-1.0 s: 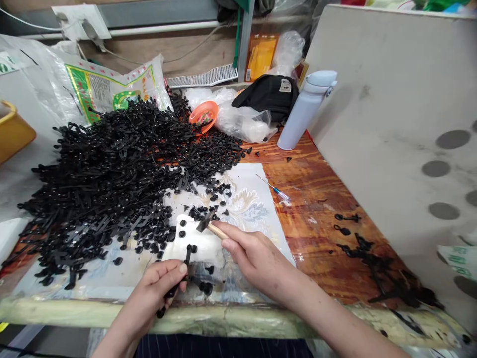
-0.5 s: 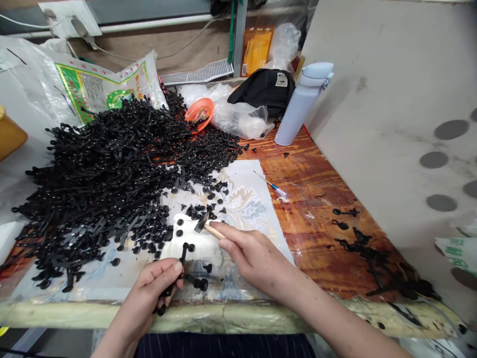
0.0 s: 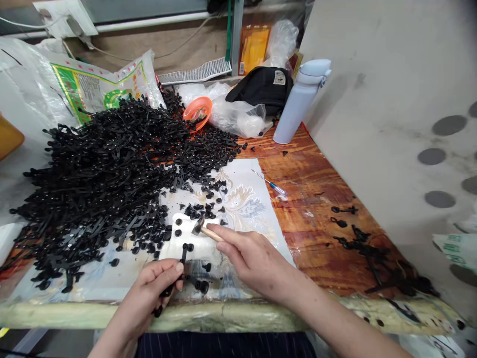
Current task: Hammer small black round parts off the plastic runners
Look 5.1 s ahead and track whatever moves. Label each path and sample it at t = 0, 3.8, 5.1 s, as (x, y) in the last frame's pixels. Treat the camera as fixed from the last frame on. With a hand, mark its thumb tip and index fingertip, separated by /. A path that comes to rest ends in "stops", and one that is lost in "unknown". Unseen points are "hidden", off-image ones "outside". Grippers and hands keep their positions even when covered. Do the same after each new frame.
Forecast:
small hammer with wooden handle: (212, 235) hidden (271, 225)
left hand: (185, 261)/(178, 289) (128, 259)/(158, 252) (170, 294)/(177, 291)
right hand: (221, 245)/(205, 228) (168, 215)/(151, 219) (187, 264)/(187, 264)

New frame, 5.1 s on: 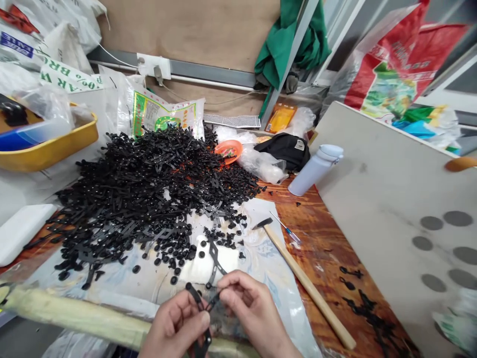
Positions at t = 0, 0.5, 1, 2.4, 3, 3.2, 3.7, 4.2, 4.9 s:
small hammer with wooden handle: (297, 271) (297, 271) (297, 271) (297, 271) (297, 271) (276, 242) (282, 244) (282, 242) (278, 241)
black branched plastic runner: (208, 302) (186, 303) (183, 304) (179, 307) (184, 307) (185, 307) (202, 304) (205, 298) (211, 297)
left hand: (211, 310)/(208, 311) (195, 285)/(188, 299) (193, 282)/(185, 299) (186, 282)/(182, 296) (193, 284)/(183, 303) (194, 285)/(183, 300) (210, 285)/(198, 295) (210, 283)/(200, 290) (219, 283)/(206, 290)
right hand: (224, 285)/(220, 286) (238, 241)/(238, 246) (212, 237)/(215, 229) (229, 263)/(223, 265) (236, 250)/(237, 255) (274, 245)/(277, 240) (287, 252)/(286, 251) (286, 253)/(276, 247) (282, 251)/(272, 252)

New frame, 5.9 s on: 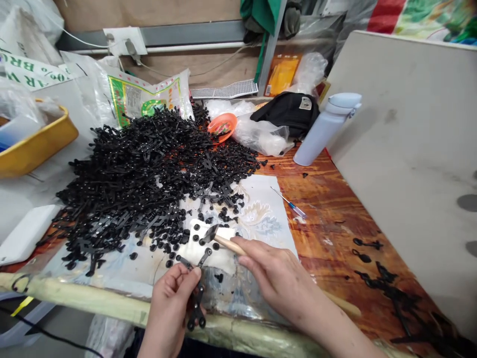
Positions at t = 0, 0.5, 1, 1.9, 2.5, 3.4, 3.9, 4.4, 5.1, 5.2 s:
small hammer with wooden handle: (230, 245) (228, 252) (222, 252) (243, 241) (231, 253) (237, 248) (237, 255) (223, 257) (245, 258) (234, 265)
black branched plastic runner: (197, 286) (191, 284) (186, 281) (181, 267) (199, 277) (208, 274) (207, 275) (203, 275) (194, 257) (194, 256)
left hand: (201, 266)/(187, 284) (199, 263)/(184, 280) (197, 259)/(181, 279) (190, 257)/(176, 275) (206, 266)/(188, 285) (212, 267)/(193, 282) (208, 269)/(190, 280) (203, 269)/(189, 279) (192, 238)/(191, 243) (189, 237)/(188, 240)
right hand: (244, 257)/(228, 243) (246, 264)/(229, 241) (246, 267)/(224, 241) (255, 254)/(241, 233) (245, 268)/(229, 244) (246, 264)/(230, 241) (254, 274)/(236, 243) (246, 270)/(227, 244) (226, 278)/(226, 267) (214, 286)/(216, 269)

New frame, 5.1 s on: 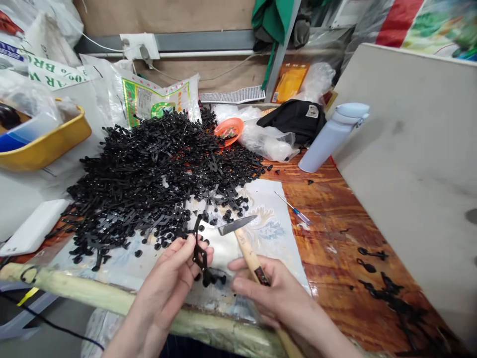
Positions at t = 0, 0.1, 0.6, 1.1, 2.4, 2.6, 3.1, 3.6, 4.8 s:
small hammer with wooden handle: (251, 259) (241, 265) (240, 258) (227, 263) (232, 249) (232, 248) (232, 246) (233, 247) (219, 254)
black branched plastic runner: (200, 256) (201, 255) (201, 285) (204, 298) (194, 270) stops
left hand: (199, 237)/(198, 242) (196, 236)/(195, 239) (184, 305)/(176, 289) (202, 289)/(184, 319) (196, 253)/(185, 272) (198, 253)/(186, 272) (198, 255)/(188, 272) (199, 254)/(187, 274) (196, 254)/(182, 273)
right hand: (231, 278)/(231, 268) (221, 285)/(221, 270) (215, 289)/(227, 285) (202, 287)/(213, 291) (243, 260)/(229, 243) (244, 258)/(229, 241) (244, 258)/(229, 240) (244, 258)/(230, 241) (234, 266)/(219, 243)

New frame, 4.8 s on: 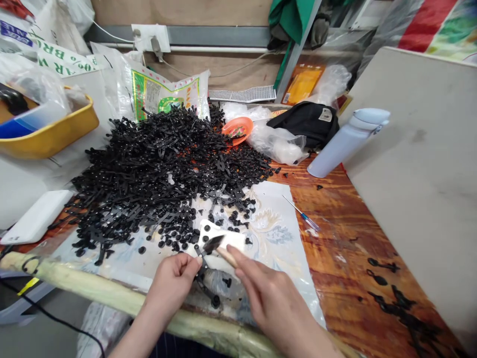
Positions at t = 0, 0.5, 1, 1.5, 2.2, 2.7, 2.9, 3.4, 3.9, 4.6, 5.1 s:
small hammer with wooden handle: (227, 257) (221, 251) (249, 258) (221, 232) (243, 232) (245, 237) stops
black branched plastic runner: (201, 273) (210, 303) (209, 298) (186, 290) (192, 269) (199, 264) stops
left hand: (202, 255)/(188, 274) (214, 290)/(198, 314) (175, 293)/(202, 269) (196, 278)/(192, 287) (203, 256)/(193, 275) (210, 251)/(200, 264) (209, 251)/(200, 267) (211, 252)/(202, 265) (214, 252)/(203, 263) (208, 253)/(199, 263) (208, 253)/(199, 263)
right hand: (242, 271)/(227, 245) (213, 277)/(213, 269) (222, 266)/(226, 259) (212, 245)/(210, 240) (244, 241)/(244, 257) (249, 250)/(250, 264) (251, 251)/(252, 265) (248, 253)/(250, 268) (249, 254)/(249, 269) (253, 267)/(238, 232) (257, 257)/(243, 231)

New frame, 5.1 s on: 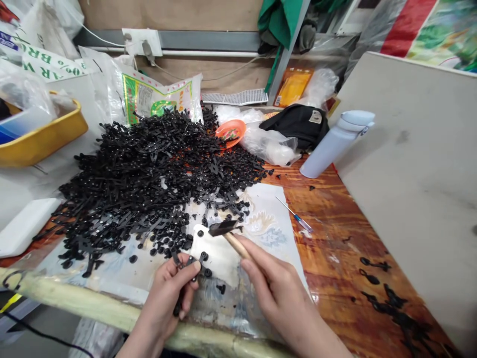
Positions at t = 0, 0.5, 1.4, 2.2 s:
small hammer with wooden handle: (237, 246) (207, 242) (207, 242) (224, 254)
right hand: (249, 263)/(235, 236) (212, 260)/(210, 260) (212, 260)/(207, 257) (243, 273)/(224, 247)

